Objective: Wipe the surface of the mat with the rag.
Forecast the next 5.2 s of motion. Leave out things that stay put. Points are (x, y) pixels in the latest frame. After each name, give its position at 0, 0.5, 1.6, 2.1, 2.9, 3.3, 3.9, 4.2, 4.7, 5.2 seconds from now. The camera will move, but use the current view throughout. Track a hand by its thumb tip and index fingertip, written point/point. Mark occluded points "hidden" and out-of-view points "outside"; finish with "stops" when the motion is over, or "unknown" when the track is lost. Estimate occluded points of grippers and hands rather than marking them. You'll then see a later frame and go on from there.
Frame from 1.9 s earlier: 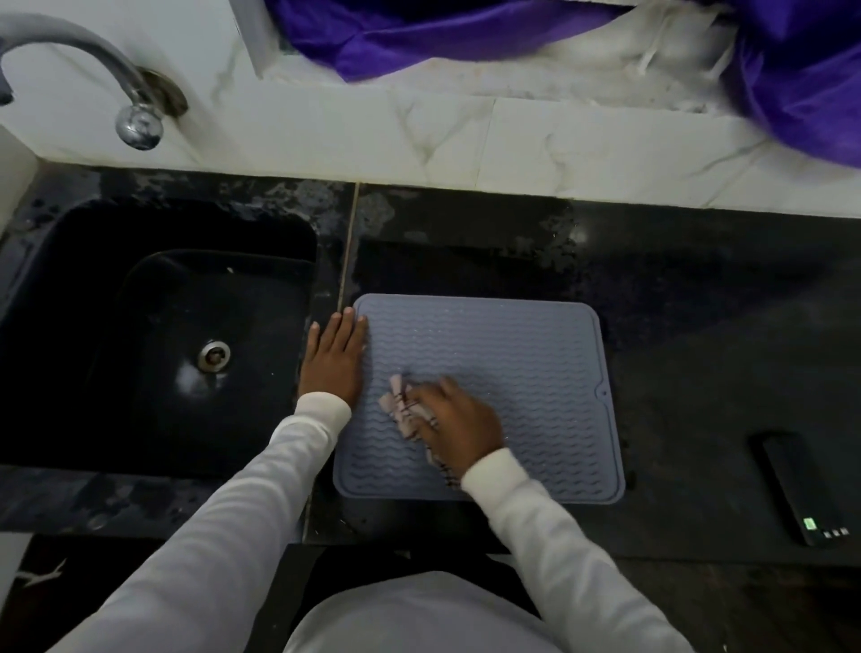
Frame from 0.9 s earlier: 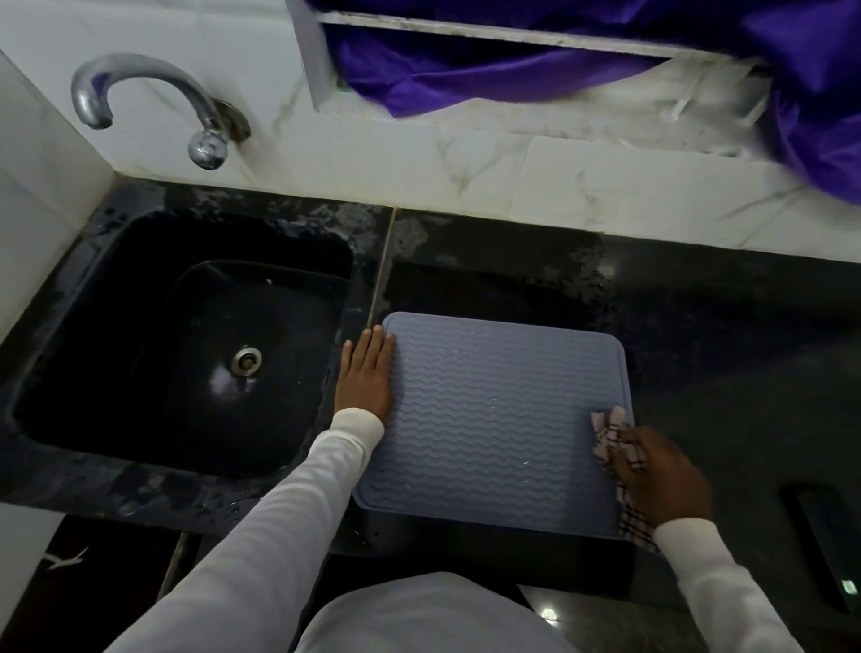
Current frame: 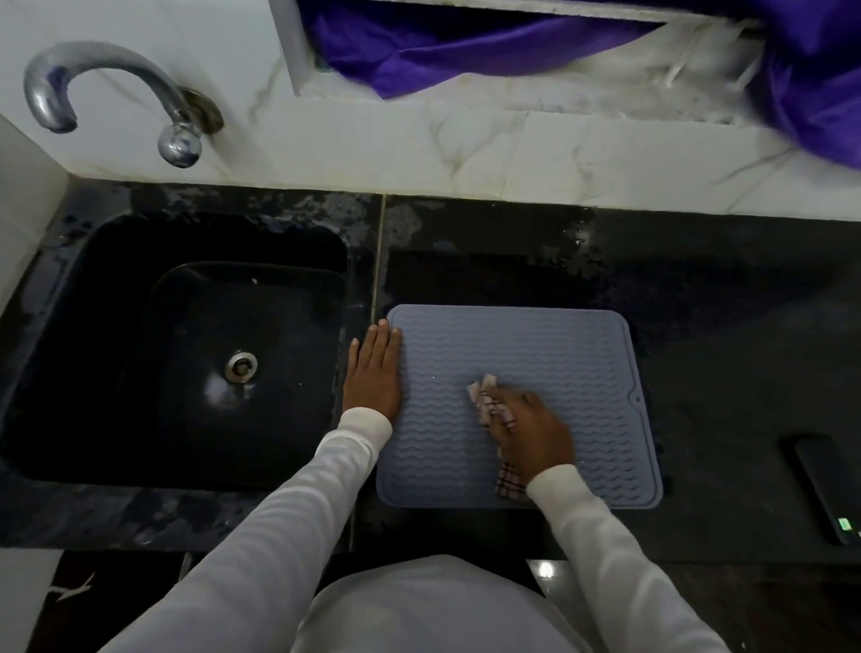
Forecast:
checkered rag: (499, 425) (622, 439) (640, 473) (412, 460) (628, 464) (645, 462) (423, 471) (518, 483) (632, 487) (405, 487)
left hand: (387, 362)/(389, 323) (382, 360)/(388, 324) (384, 362)/(390, 325) (387, 362)/(390, 324) (387, 362)/(390, 324) (390, 363)/(391, 326) (386, 361)/(389, 326) (388, 361)/(391, 326) (391, 362)/(391, 327) (408, 363)/(393, 330)
right hand: (490, 421)/(491, 388) (616, 420)/(628, 406) (638, 450)/(650, 437) (413, 464)/(410, 436) (620, 453)/(632, 433) (641, 453)/(651, 432) (427, 474)/(434, 446) (512, 476)/(522, 455) (624, 473)/(644, 465) (410, 482)/(411, 468)

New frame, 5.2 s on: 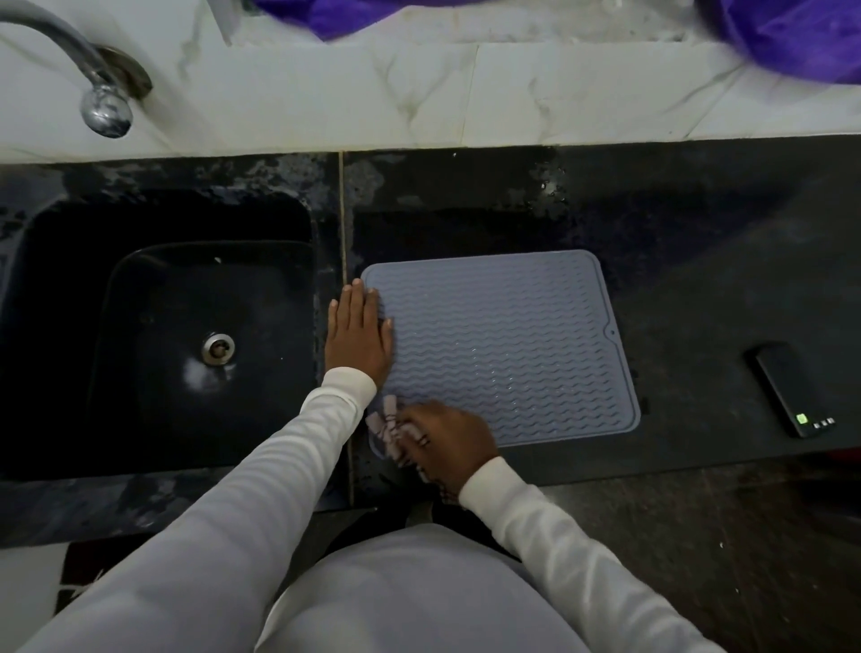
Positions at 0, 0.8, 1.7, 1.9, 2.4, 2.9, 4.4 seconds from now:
checkered rag: (397, 438) (577, 424) (389, 442) (412, 436) (582, 425) (594, 409) (596, 373)
right hand: (401, 432)/(401, 419) (569, 419)/(580, 408) (401, 443)/(402, 423) (422, 439)/(423, 420) (579, 424)/(591, 408) (592, 394)/(604, 373) (598, 354)/(589, 331)

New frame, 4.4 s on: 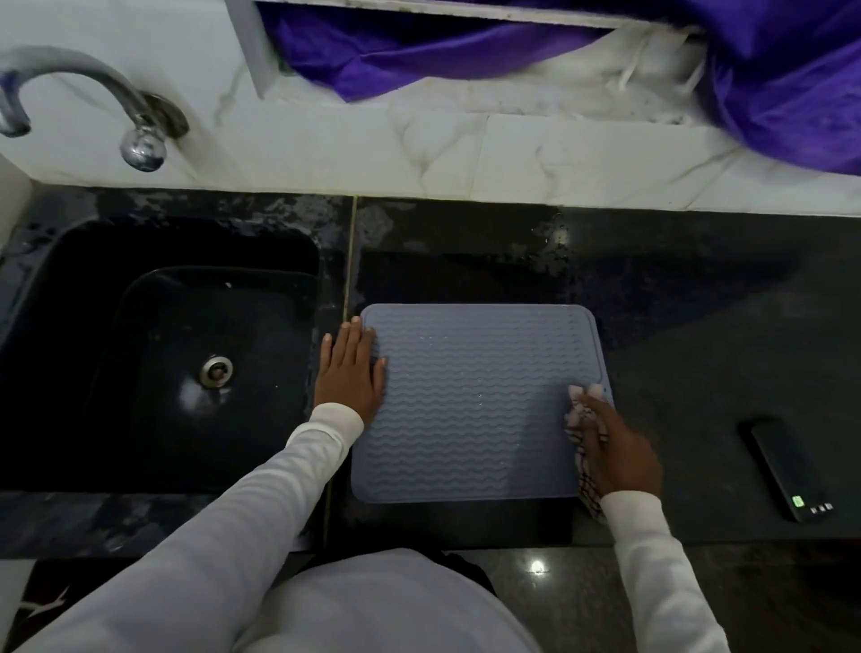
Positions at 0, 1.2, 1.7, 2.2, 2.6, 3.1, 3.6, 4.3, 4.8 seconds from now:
checkered rag: (583, 434) (562, 375) (380, 381) (505, 392) (600, 407) (385, 343) (432, 341) (578, 342) (443, 343)
left hand: (380, 357)/(366, 327) (362, 354)/(363, 320) (373, 363)/(362, 324) (358, 360)/(361, 322) (359, 358)/(362, 321) (371, 361)/(366, 325) stops
right hand: (586, 414)/(579, 390) (568, 365)/(569, 343) (387, 381)/(391, 343) (508, 379)/(507, 339) (607, 384)/(616, 365) (386, 337)/(382, 310) (435, 330)/(429, 298) (586, 314)/(588, 306) (443, 320)/(437, 299)

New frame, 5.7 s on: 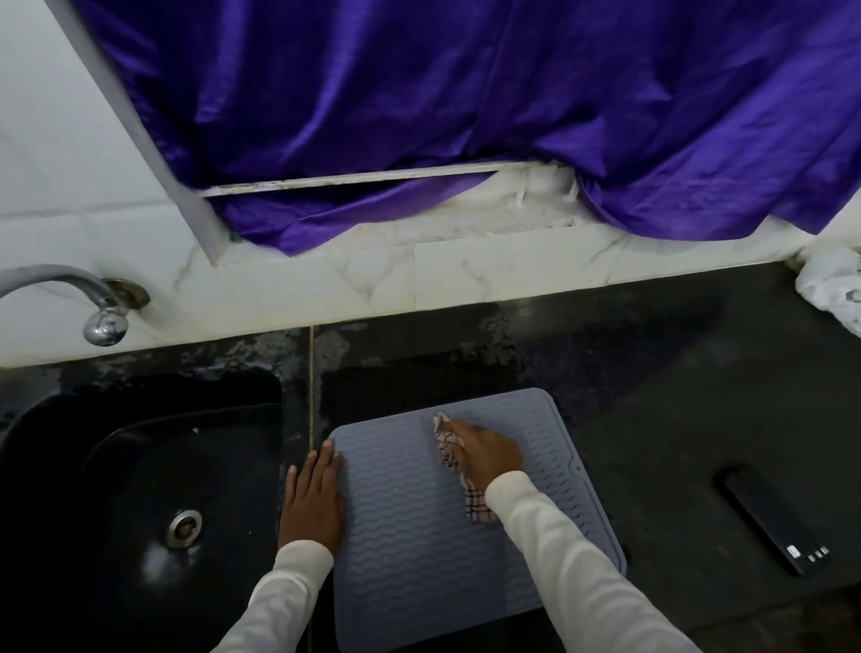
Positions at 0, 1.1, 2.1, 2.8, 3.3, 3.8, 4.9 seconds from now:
checkered rag: (457, 462) (496, 442) (521, 482) (508, 464) (412, 535) (536, 505) (401, 570)
right hand: (450, 437)/(442, 415) (488, 417)/(483, 411) (520, 463)/(511, 428) (503, 448)/(502, 424) (410, 526)/(409, 473) (533, 472)/(538, 457) (395, 555)/(384, 516)

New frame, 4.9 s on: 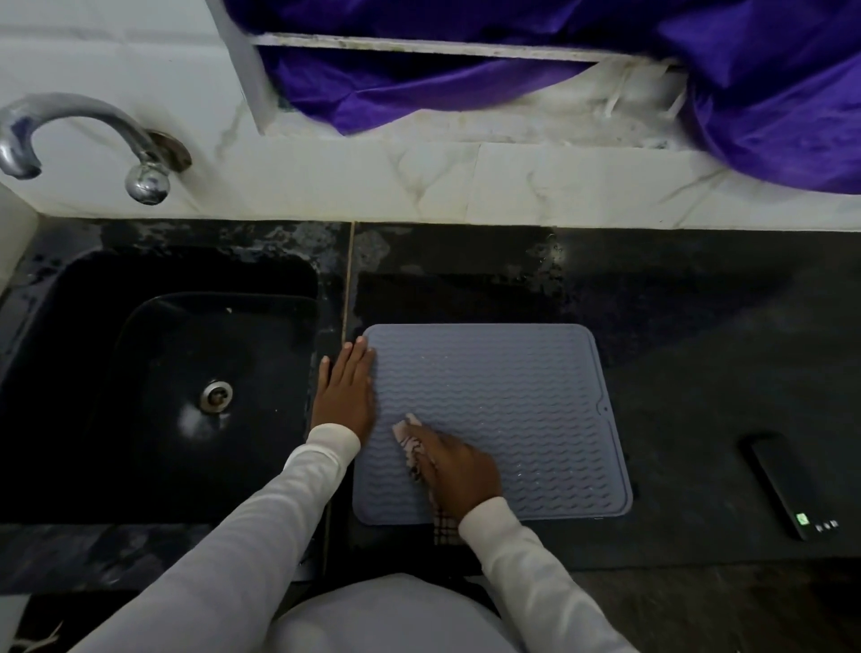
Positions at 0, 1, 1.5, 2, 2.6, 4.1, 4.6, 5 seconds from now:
checkered rag: (420, 466) (587, 462) (389, 452) (504, 459) (598, 461) (581, 463) (537, 451) (388, 478)
left hand: (366, 378)/(366, 344) (364, 377)/(363, 343) (390, 395)/(368, 347) (363, 376)/(366, 346) stops
right hand: (416, 452)/(410, 417) (590, 433)/(602, 414) (389, 455)/(395, 419) (501, 441)/(505, 412) (595, 433)/(609, 423) (576, 441)/(589, 414) (532, 439)/(527, 417) (387, 478)/(383, 443)

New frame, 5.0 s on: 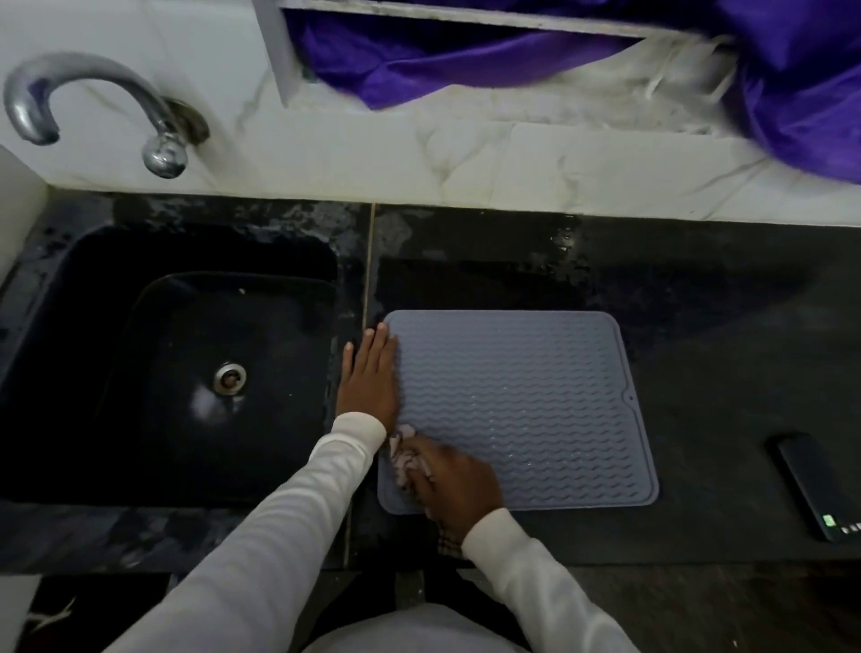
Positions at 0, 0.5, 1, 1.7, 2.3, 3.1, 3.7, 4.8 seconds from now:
checkered rag: (412, 469) (539, 472) (605, 474) (447, 441) (578, 463) (419, 474) (597, 483) (646, 463)
left hand: (384, 368)/(386, 331) (388, 365)/(387, 329) (389, 363)/(387, 328) (384, 364)/(386, 324) (387, 363)/(386, 327) (386, 364)/(388, 329) (386, 363)/(387, 330) (390, 355)/(404, 318)
right hand: (411, 469)/(407, 432) (528, 458)/(531, 434) (597, 449)/(600, 431) (448, 445)/(447, 424) (570, 443)/(573, 412) (423, 472)/(416, 436) (590, 473)/(601, 439) (659, 429)/(664, 397)

